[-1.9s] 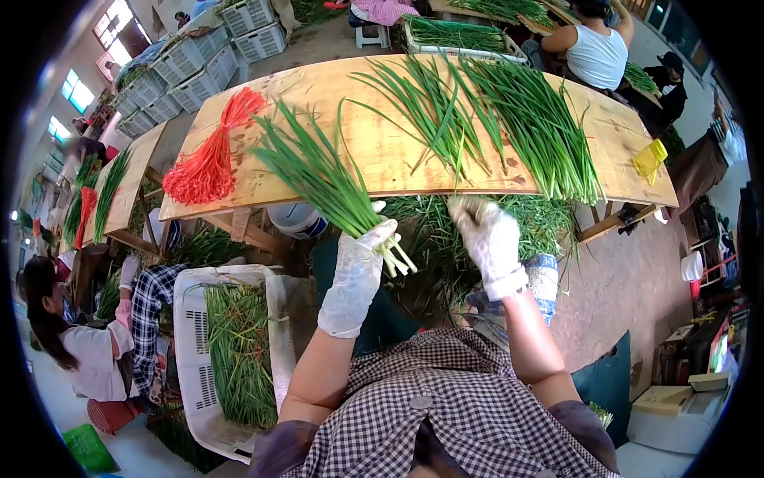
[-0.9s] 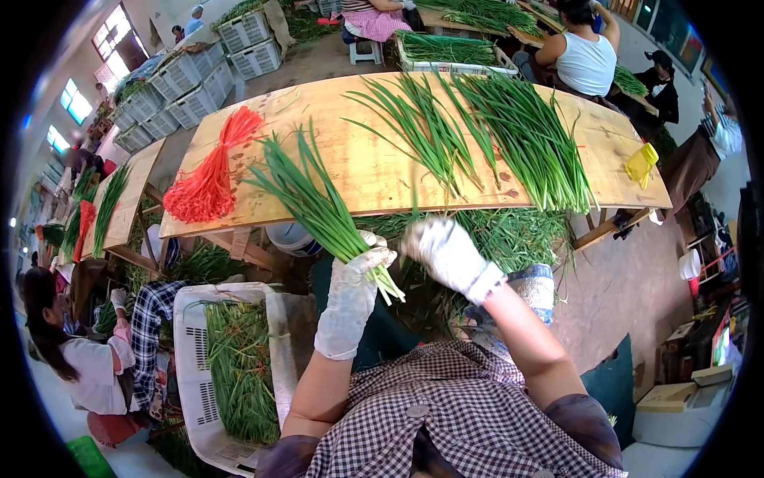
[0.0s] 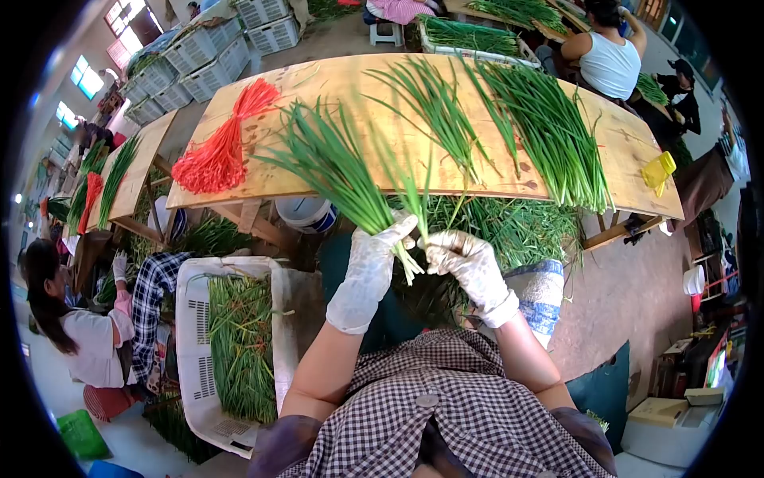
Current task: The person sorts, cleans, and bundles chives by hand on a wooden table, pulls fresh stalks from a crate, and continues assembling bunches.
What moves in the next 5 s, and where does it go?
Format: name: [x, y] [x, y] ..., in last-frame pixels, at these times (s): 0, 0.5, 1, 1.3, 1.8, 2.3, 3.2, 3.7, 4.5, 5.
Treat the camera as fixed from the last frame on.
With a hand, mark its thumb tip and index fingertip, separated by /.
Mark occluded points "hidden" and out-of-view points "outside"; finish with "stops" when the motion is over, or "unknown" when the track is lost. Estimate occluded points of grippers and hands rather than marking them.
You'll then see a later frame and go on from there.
bunch of green chives: [346, 182] [331, 178] [364, 181] [365, 178] [362, 169] [345, 180] [344, 177] [362, 183] [344, 180] [362, 180]
left hand: [409, 220]/[402, 216] [393, 217]/[379, 212] [420, 234]/[412, 228] [425, 238]/[418, 229] [407, 220]/[405, 222] [406, 220]/[404, 221] [408, 219]/[394, 215] [419, 237]/[412, 233] [390, 217]/[385, 205] [420, 228]/[412, 222]
right hand: [433, 249]/[426, 243] [440, 300]/[449, 292] [434, 256]/[434, 252] [430, 273]/[423, 273] [479, 160]/[489, 164] [449, 235]/[453, 226] [426, 263]/[435, 243] [429, 245]/[425, 239] [463, 179]/[451, 189] [439, 253]/[433, 247]

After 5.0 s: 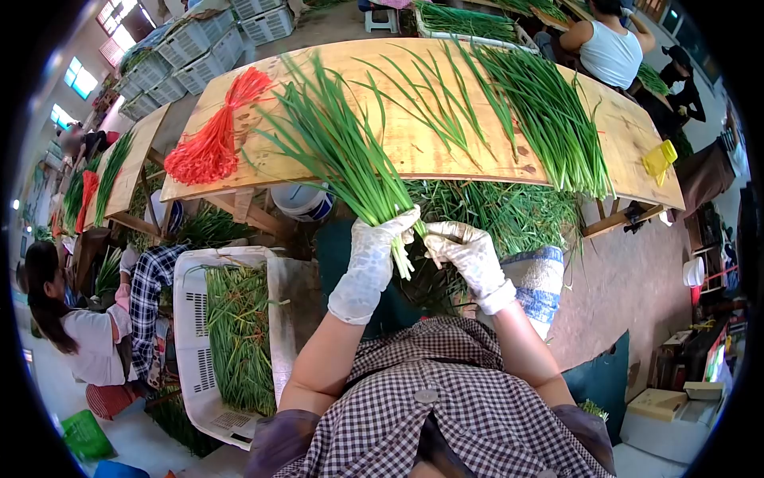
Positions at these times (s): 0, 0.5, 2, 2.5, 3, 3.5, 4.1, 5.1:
bunch of green chives: [353, 165] [342, 164] [348, 165] [370, 164] [388, 164] [384, 167] [345, 160] [354, 157]
small loose pile of chives: [442, 103] [442, 103] [442, 103] [442, 103] [442, 103] [442, 103] [453, 99] [467, 100]
left hand: [414, 213]/[405, 207] [400, 201]/[391, 197] [405, 204]/[393, 200] [424, 214]/[413, 210] [432, 231]/[421, 225] [426, 227]/[420, 222] [399, 204]/[391, 197] [414, 205]/[405, 197]
right hand: [433, 239]/[428, 232] [442, 238]/[437, 232] [438, 243]/[434, 234] [438, 240]/[442, 232] [443, 244]/[436, 242] [454, 237]/[448, 241] [482, 150]/[495, 157] [446, 239]/[437, 233]

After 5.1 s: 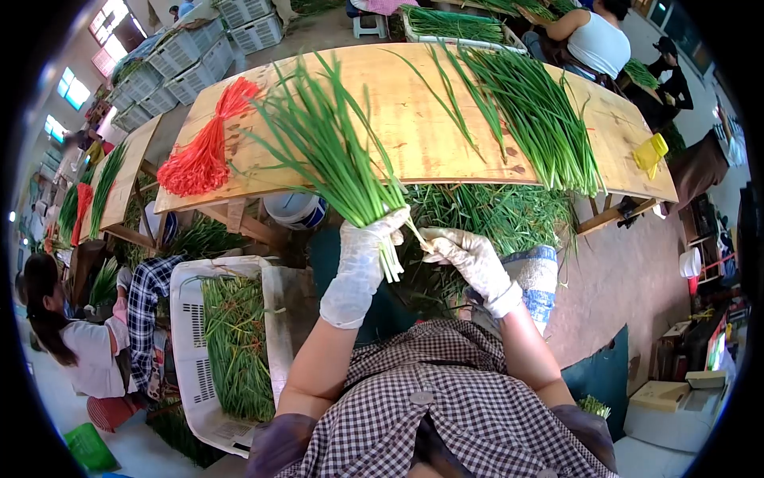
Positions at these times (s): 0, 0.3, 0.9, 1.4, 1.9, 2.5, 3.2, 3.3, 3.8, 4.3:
bunch of green chives: [341, 165] [355, 171] [317, 162] [352, 165] [353, 166] [350, 170] [334, 166] [334, 165] [340, 155] [355, 170]
left hand: [403, 210]/[393, 203] [414, 223]/[403, 215] [378, 213]/[366, 198] [393, 196]/[394, 184] [409, 204]/[403, 199] [408, 214]/[399, 208] [388, 205]/[381, 198] [392, 206]/[388, 195] [398, 202]/[388, 193] [400, 212]/[395, 200]
right hand: [436, 243]/[427, 237] [425, 245]/[427, 237] [421, 231]/[435, 216] [489, 152]/[498, 151] [440, 230]/[432, 227] [436, 244]/[430, 241] [447, 283]/[452, 280] [444, 266]/[450, 263] [492, 153]/[500, 161] [431, 238]/[421, 236]

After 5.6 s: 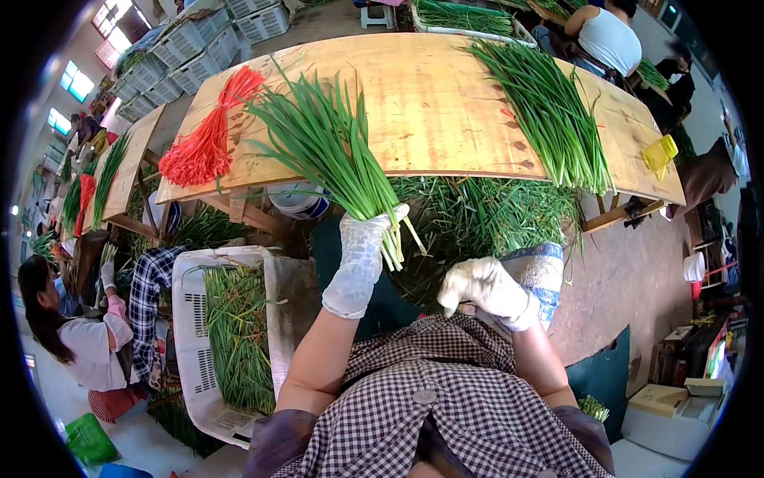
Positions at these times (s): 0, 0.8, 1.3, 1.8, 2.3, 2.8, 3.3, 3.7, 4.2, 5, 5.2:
bunch of green chives: [345, 164] [360, 160] [378, 110] [426, 59] [429, 127] [426, 130] [423, 130] [414, 133] [412, 133] [405, 137] [405, 135]
left hand: [403, 208]/[387, 199] [417, 220]/[398, 204] [439, 199]/[436, 158] [481, 123]/[498, 125] [479, 177]/[491, 177] [459, 165]/[478, 172] [470, 176]/[481, 174] [470, 170]/[478, 167] [462, 162]/[473, 155] stops
right hand: [454, 282]/[443, 289] [419, 250]/[418, 242] [458, 196]/[464, 123] [490, 124]/[521, 82] [507, 194]/[511, 179] [479, 227]/[484, 226] [482, 196]/[487, 194] [508, 219]/[511, 211] [478, 216]/[481, 207] [477, 190]/[476, 181] [485, 196]/[478, 182]

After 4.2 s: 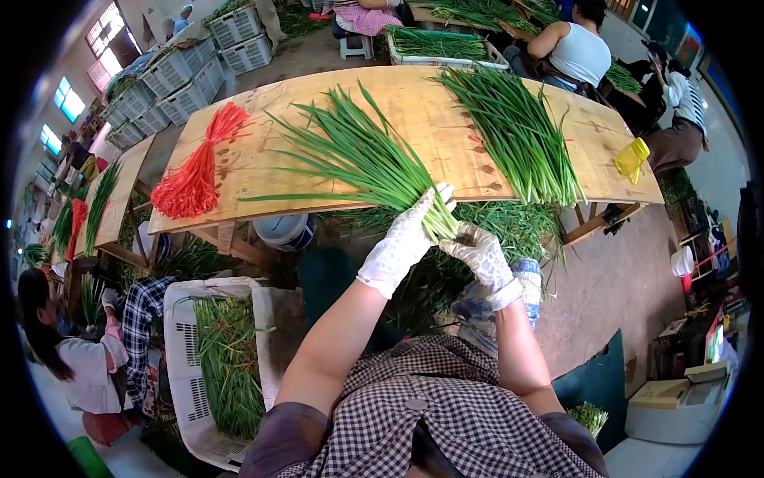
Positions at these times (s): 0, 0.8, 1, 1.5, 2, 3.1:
right hand: [446, 239]/[449, 231] [445, 215]/[444, 206] [453, 220]/[447, 207] [441, 217]/[447, 202] [495, 233]/[489, 223] [457, 231]/[460, 227]

